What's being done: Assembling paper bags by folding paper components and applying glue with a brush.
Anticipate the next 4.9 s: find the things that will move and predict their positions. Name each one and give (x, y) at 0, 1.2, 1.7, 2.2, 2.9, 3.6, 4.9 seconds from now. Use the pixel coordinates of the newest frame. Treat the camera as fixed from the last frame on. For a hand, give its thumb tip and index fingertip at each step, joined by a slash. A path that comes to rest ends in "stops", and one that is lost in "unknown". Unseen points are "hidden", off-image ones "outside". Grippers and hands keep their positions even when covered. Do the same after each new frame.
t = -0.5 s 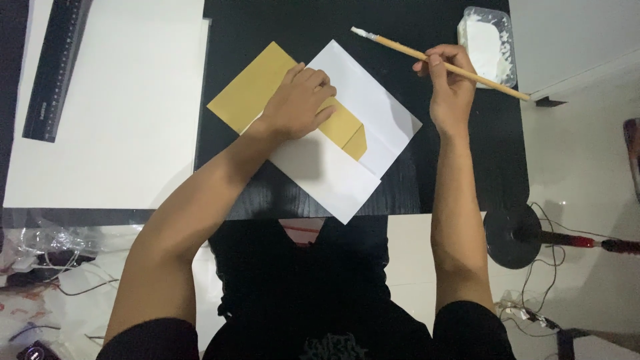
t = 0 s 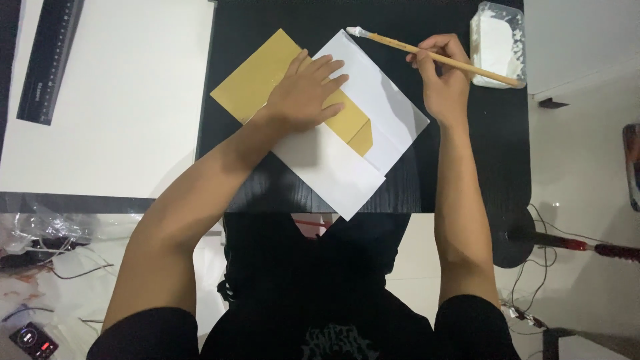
wooden glue brush: (436, 57) (434, 65) (403, 50) (375, 35) (369, 32) (354, 30) (388, 44)
right hand: (422, 51)/(422, 46) (414, 55)/(414, 57) unknown

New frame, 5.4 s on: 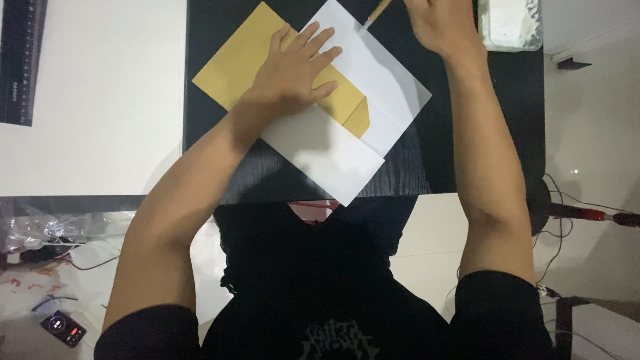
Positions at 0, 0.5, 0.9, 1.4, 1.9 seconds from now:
wooden glue brush: (378, 12) (419, 1) outside (409, 7) hidden

